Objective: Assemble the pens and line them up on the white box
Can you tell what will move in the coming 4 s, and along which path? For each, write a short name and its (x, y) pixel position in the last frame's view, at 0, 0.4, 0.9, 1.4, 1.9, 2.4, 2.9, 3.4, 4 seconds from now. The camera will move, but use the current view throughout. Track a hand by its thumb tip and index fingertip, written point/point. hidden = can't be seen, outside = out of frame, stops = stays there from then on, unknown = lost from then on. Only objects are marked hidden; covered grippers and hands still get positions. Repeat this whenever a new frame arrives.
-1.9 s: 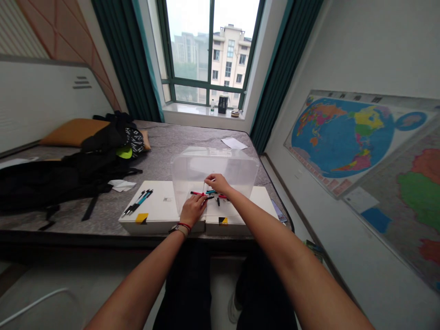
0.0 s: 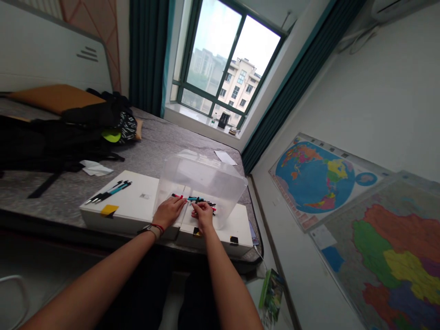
right hand: (194, 204)/(198, 206) (192, 204)/(195, 207) (191, 206)/(191, 207) (190, 207)/(193, 207) (189, 205)/(189, 207) (208, 191)/(206, 193) (205, 192)/(206, 196) (203, 203)/(201, 202) (200, 198)/(199, 197)

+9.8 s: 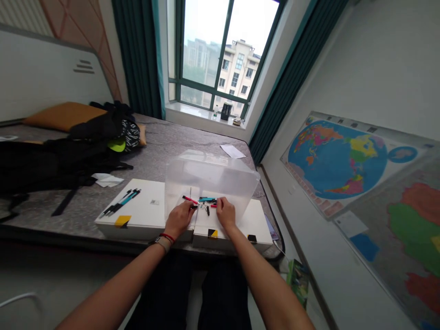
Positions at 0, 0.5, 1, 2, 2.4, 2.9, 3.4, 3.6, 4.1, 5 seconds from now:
red pen with black grip: (192, 207) (196, 208) (205, 204) (193, 201) stops
thin pen refill: (190, 193) (195, 193) (204, 188) (189, 190) hidden hidden hidden hidden hidden hidden
left hand: (194, 208)/(194, 205) (198, 210)/(198, 206) (207, 205)/(207, 202) (197, 202)/(196, 200) stops
right hand: (219, 199)/(218, 202) (215, 206)/(216, 209) (215, 207)/(216, 210) (215, 206)/(216, 210) (213, 206)/(215, 209) (216, 192)/(217, 195) (212, 199)/(209, 197) (211, 199)/(208, 198) (211, 198)/(212, 198) (215, 196)/(215, 194)

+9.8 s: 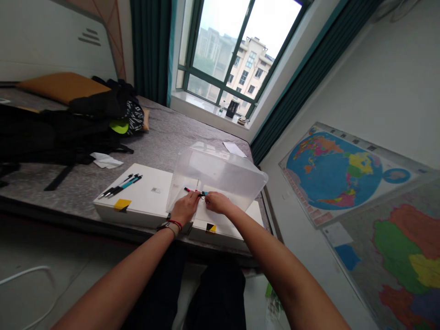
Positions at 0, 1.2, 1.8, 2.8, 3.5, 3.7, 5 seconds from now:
right hand: (209, 204)/(207, 205) (205, 201)/(201, 201) (208, 197)/(205, 196) (203, 196)/(205, 198) (203, 196)/(206, 201) (204, 197)/(205, 200) (215, 198)/(214, 204)

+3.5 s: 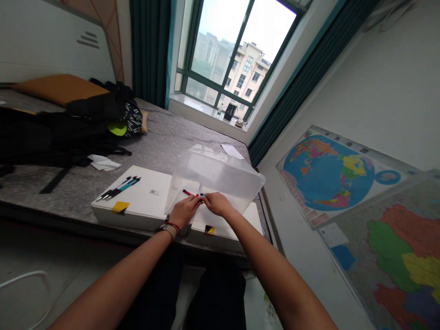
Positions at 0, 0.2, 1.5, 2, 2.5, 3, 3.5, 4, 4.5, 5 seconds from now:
right hand: (201, 198)/(205, 203) (203, 199)/(204, 201) (213, 199)/(212, 205) (211, 198)/(210, 208) (205, 203)/(205, 202) (221, 199)/(222, 198) (218, 200)/(219, 199) (218, 199)/(219, 199) (219, 199)/(218, 199) (211, 203)/(210, 202)

